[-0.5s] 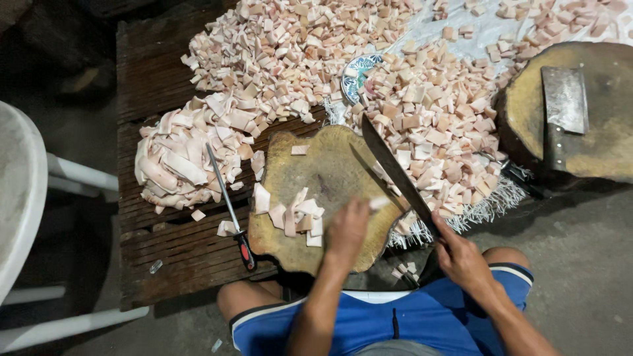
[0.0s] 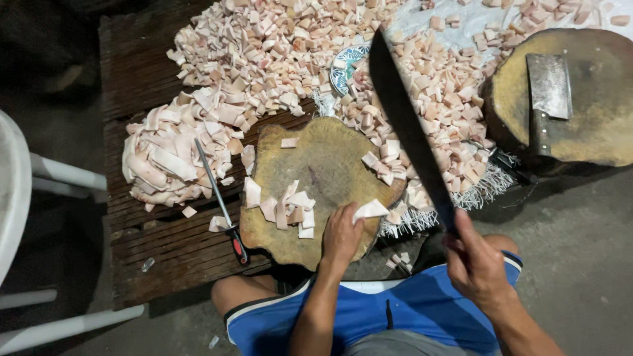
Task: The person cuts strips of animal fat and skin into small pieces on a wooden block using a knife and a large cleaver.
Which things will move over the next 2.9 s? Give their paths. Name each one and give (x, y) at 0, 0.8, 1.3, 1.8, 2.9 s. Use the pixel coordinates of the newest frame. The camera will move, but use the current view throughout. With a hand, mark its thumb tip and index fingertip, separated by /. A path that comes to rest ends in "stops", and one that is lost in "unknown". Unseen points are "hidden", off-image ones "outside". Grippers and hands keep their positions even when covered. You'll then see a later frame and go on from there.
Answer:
long dark-bladed knife: (419, 148) (396, 168) (381, 181) (370, 215) (406, 178)
pale piece of fat and skin: (301, 200) (301, 200) (301, 200) (301, 200) (306, 169)
left hand: (363, 219)/(355, 202) (353, 222)/(347, 214) (347, 226)/(342, 220) (337, 227)/(334, 221) (299, 171)/(299, 174)
right hand: (456, 246)/(465, 216) (428, 269)/(412, 231) (433, 264)/(430, 227) (434, 279)/(419, 243) (429, 228)/(433, 199)

